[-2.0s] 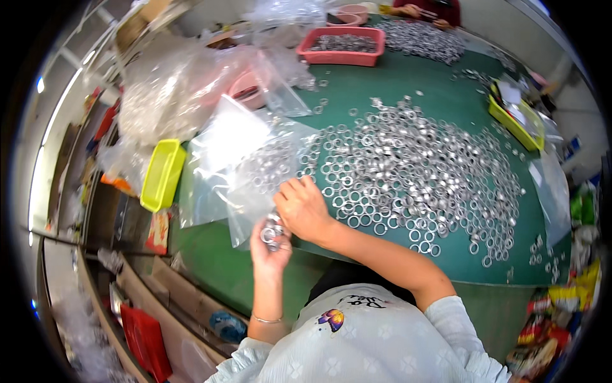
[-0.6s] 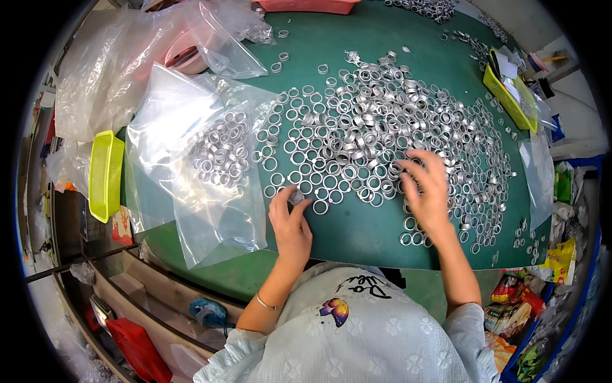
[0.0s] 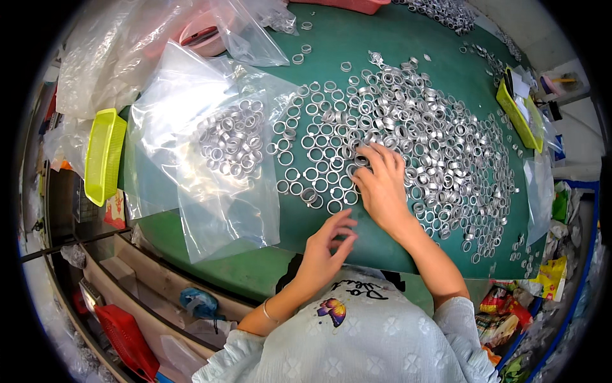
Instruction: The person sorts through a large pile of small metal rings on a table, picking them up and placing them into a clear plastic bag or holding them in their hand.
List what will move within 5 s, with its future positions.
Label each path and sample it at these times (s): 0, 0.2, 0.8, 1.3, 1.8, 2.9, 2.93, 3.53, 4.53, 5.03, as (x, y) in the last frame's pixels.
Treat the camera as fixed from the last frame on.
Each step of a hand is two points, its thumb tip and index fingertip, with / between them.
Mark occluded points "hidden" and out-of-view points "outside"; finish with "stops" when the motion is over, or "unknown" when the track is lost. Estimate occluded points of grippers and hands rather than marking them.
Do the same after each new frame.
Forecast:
left hand: (352, 238)/(352, 214) (327, 222)/(342, 215) (325, 229)/(334, 215) (301, 224)/(302, 215) (300, 227)/(295, 220) (325, 227)/(328, 220) (327, 226)/(331, 220) (353, 241)/(356, 226) (340, 248)/(343, 233) (352, 249)/(356, 233)
right hand: (357, 180)/(361, 178) (344, 235)/(345, 229) (390, 206)/(388, 197) (517, 162)/(521, 160) (508, 153)/(511, 151) (380, 163)/(383, 126) (379, 174)/(381, 135) (369, 167)/(367, 146) (422, 176)/(423, 169) (386, 195)/(394, 189)

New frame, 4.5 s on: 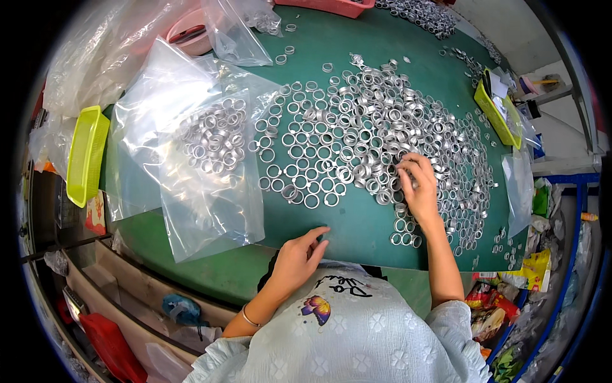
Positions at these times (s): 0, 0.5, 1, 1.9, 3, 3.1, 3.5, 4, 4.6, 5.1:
handful of metal rings: hidden hidden (334, 248) (333, 247) (332, 250) (334, 251) (345, 260) (339, 259) (332, 247) (322, 236)
left hand: (323, 245)/(325, 230) (334, 245)/(338, 229) (340, 226)/(355, 229) (336, 227)/(349, 227) (340, 228)/(353, 227) (342, 230)/(355, 230) (358, 245)/(370, 241) (350, 243)/(363, 238) (341, 229)/(352, 222) (321, 210)/(336, 203)
right hand: (402, 172)/(403, 165) (366, 191)/(374, 184) (363, 181)/(365, 173) (377, 168)/(380, 158) (361, 168)/(366, 143) (352, 179)/(357, 151) (340, 167)/(337, 146) (377, 156)/(382, 146) (344, 166)/(346, 155) (339, 189)/(339, 182)

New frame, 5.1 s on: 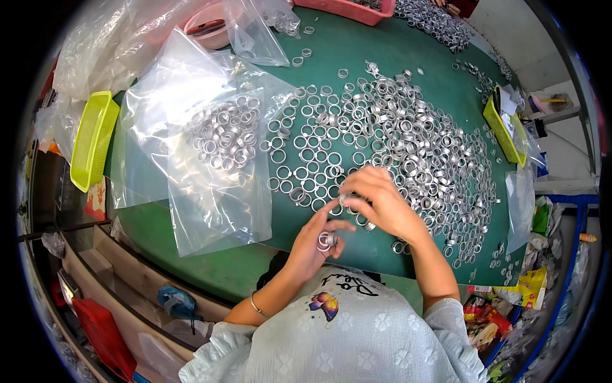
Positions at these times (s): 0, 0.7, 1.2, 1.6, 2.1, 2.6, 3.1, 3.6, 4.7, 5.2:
handful of metal rings: (327, 240) (327, 233) (338, 239) (322, 227) (328, 233) (356, 280) (344, 274) (335, 254) (324, 249) (325, 249)
left hand: (329, 214)/(344, 209) (329, 211)/(339, 210) (347, 230)/(351, 220) (323, 208)/(332, 196) (326, 214)/(340, 206) (365, 273)/(376, 269) (356, 273)/(362, 270) (331, 231)/(353, 233) (326, 226)/(339, 226) (328, 227)/(340, 225)
right hand: (349, 195)/(349, 188) (339, 136)/(339, 123) (339, 137)/(336, 125) (336, 189)/(335, 181) (343, 178)/(339, 164) (365, 137)/(365, 131) (356, 147)/(354, 133) (348, 243)/(339, 232) (339, 177)/(336, 168) (305, 172)/(295, 141)

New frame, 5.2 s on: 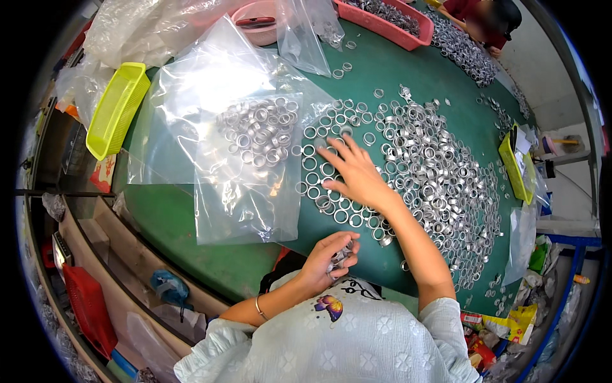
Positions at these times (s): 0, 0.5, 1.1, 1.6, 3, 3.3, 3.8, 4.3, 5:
handful of metal rings: (339, 258) (338, 255) (333, 248) (331, 255) (349, 262) (399, 249) (415, 228) (420, 254) (418, 251)
left hand: (346, 237)/(356, 236) (345, 234)/(356, 234) (338, 227)/(348, 219) (337, 235)/(346, 229) (365, 245)/(369, 238) (416, 250)/(417, 241) (428, 221)/(433, 220) (432, 255)/(434, 253) (432, 251)/(435, 252)
right hand: (330, 181)/(325, 150) (351, 135)/(352, 113) (379, 197)/(376, 188) (375, 194)/(376, 182) (396, 234)/(407, 206) (454, 205)/(459, 193) (429, 249)/(435, 249) (440, 261)/(437, 257) (431, 263)/(440, 251)

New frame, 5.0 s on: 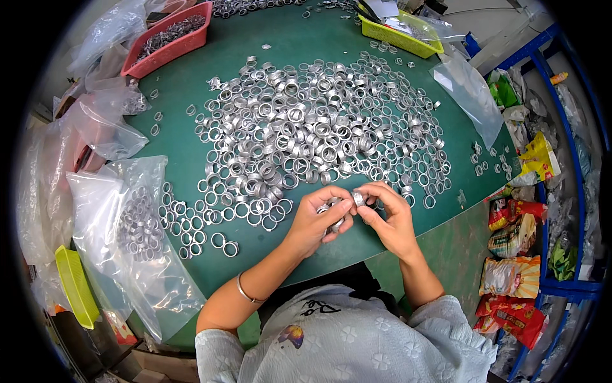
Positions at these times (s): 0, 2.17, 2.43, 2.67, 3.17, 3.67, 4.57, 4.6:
small metal ring: hidden hidden hidden hidden (382, 196) (364, 211) hidden hidden
left hand: (346, 201)/(355, 197) (356, 189)/(365, 188) (347, 193)/(361, 190) (342, 193)/(354, 192) (351, 208)/(359, 203) (359, 222)/(363, 204) (329, 208)/(326, 189) (330, 208)/(328, 188)

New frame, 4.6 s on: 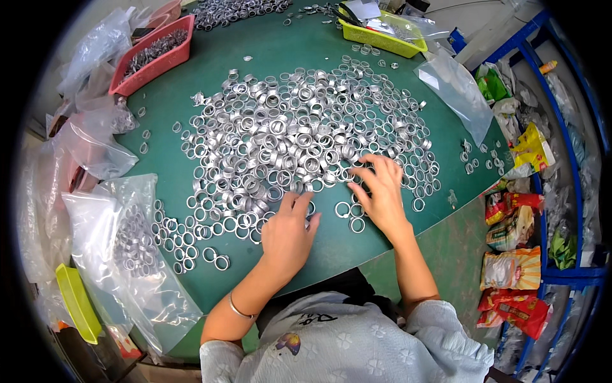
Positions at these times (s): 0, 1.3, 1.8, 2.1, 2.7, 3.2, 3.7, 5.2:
handful of metal rings: hidden (331, 234) (337, 243) (336, 241) (320, 227) (319, 231) (313, 229) (305, 225)
small metal ring: hidden hidden hidden (362, 183) (335, 210) hidden hidden hidden
left hand: (316, 218)/(312, 199) (346, 238)/(348, 229) (352, 252)/(355, 245) (353, 248)/(358, 239) (331, 218)/(340, 207) (319, 204)/(335, 202) (309, 205)/(324, 210) (297, 200)/(316, 206)
right hand: (355, 184)/(355, 173) (373, 186)/(374, 178) (369, 183)/(374, 179) (366, 184)/(365, 184) (358, 196)/(356, 188) (347, 210)/(348, 204) (349, 221)/(354, 207) (426, 171)/(427, 165)

